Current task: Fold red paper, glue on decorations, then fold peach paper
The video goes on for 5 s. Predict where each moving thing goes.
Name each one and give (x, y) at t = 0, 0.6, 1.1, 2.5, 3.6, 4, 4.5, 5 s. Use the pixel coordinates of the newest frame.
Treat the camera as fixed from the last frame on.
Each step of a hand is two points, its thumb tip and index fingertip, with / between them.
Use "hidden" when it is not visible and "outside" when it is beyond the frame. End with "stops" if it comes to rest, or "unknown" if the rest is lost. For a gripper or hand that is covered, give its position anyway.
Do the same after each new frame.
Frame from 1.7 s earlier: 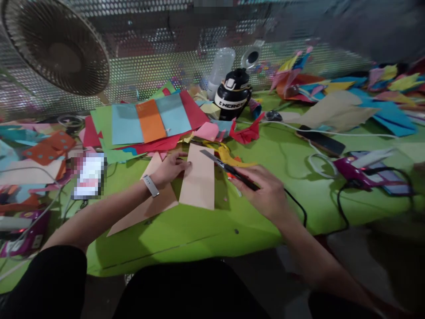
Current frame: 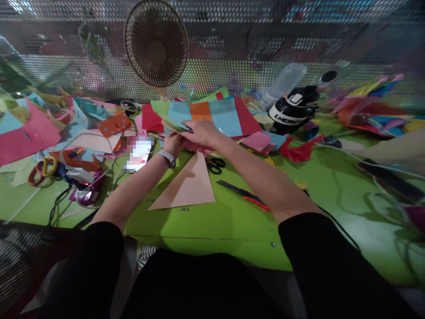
triangular peach paper: (190, 188) (197, 190) (191, 183) (197, 180) stops
left hand: (186, 135)/(183, 133) (176, 217)/(189, 196) (160, 209)/(178, 202) (185, 207)/(188, 193) (191, 196)/(197, 177) stops
right hand: (184, 130)/(186, 124) (237, 208)/(233, 190) (201, 216)/(193, 199) (208, 181)/(211, 188) (208, 183)/(203, 174) (207, 181)/(201, 176) stops

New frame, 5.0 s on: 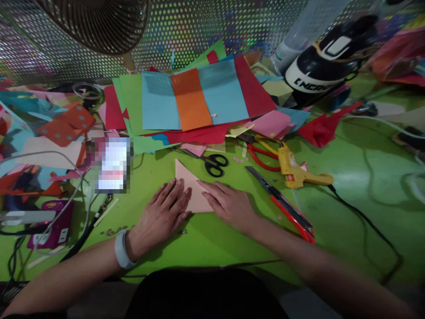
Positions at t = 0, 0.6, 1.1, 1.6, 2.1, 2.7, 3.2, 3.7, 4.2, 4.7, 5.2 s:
triangular peach paper: (193, 191) (193, 191) (193, 190) (197, 190) (196, 192) (187, 193) (188, 188) (213, 215) (193, 208) (192, 200) (192, 198)
left hand: (187, 213)/(192, 191) (190, 215)/(193, 191) (187, 209)/(191, 191) (187, 209)/(193, 188) (187, 221)/(168, 168) (180, 208)/(182, 205) (175, 190)/(178, 189) (178, 224)/(202, 211) (178, 228)/(189, 219) (187, 229)/(188, 222) (181, 216)/(174, 216)
right hand: (205, 193)/(196, 183) (206, 193)/(196, 183) (211, 207)/(202, 190) (208, 253)/(210, 201) (225, 213)/(225, 188) (241, 208)/(239, 207) (229, 194)/(229, 194) (235, 220)/(230, 190) (255, 209)/(234, 195) (209, 224)/(208, 222) (206, 214)/(208, 213)

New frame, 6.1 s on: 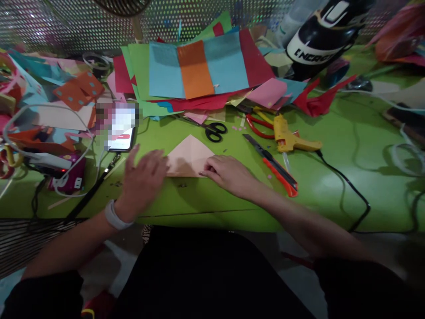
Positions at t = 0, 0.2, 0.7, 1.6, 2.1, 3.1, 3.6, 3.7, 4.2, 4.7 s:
left hand: (169, 170)/(171, 161) (202, 208)/(200, 171) (201, 210)/(198, 168) (200, 207)/(197, 168) (199, 203)/(199, 166) (200, 208)/(194, 172) (181, 208)/(178, 170) (181, 205)/(179, 169) (180, 204)/(177, 169) (159, 208)/(154, 172)
right hand: (202, 172)/(206, 173) (203, 172)/(206, 173) (202, 171)/(205, 174) (200, 173)/(205, 174) (200, 174)/(206, 172) (194, 212)/(192, 172) (207, 210)/(209, 170) (220, 208)/(227, 169) (175, 213)/(176, 172) (225, 206)/(230, 172)

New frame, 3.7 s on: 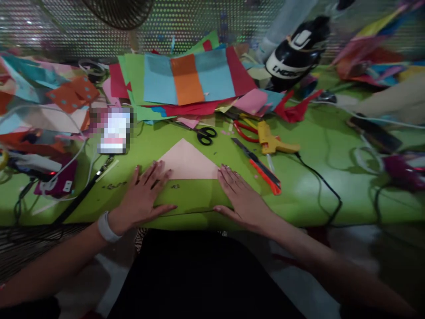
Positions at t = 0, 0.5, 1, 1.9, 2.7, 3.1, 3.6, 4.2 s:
triangular peach paper: (185, 162) (187, 160) (184, 164) (184, 160) (185, 156) (185, 158) (184, 155) (182, 151)
left hand: (175, 206)/(173, 172) (175, 206)/(171, 172) (153, 210)/(149, 174) (165, 177)/(169, 176) (182, 183)/(189, 167) (192, 200)/(188, 167) (192, 199)/(189, 163) (188, 194)/(189, 163)
right hand: (213, 208)/(219, 171) (169, 214)/(170, 175) (217, 207)/(221, 174) (201, 177)/(193, 177) (196, 169)/(198, 171) (196, 170)/(198, 172) (204, 167)/(208, 169) (176, 188)/(181, 158)

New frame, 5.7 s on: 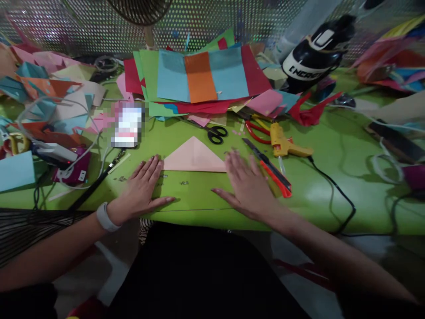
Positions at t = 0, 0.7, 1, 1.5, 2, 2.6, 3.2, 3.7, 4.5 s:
triangular peach paper: (194, 157) (193, 155) (193, 155) (177, 152) (190, 146) (193, 148) (190, 147) (175, 154) (170, 150)
black scissors: (214, 134) (214, 134) (214, 134) (214, 134) (214, 134) (214, 134) (214, 134) (212, 133) (222, 170)
left hand: (174, 200)/(165, 161) (161, 197)/(153, 159) (157, 183)/(150, 152) (180, 162)/(180, 157) (181, 142)/(182, 130) (185, 143)/(182, 136) (181, 144)/(183, 130) (174, 144)/(176, 139) (167, 141)/(170, 140)
right hand: (211, 189)/(221, 152) (222, 195)/(229, 163) (214, 179)/(215, 165) (189, 174)/(194, 177) (210, 141)/(209, 143) (213, 141)/(213, 142) (210, 147)/(207, 148) (219, 138)/(219, 131) (221, 176)/(229, 179)

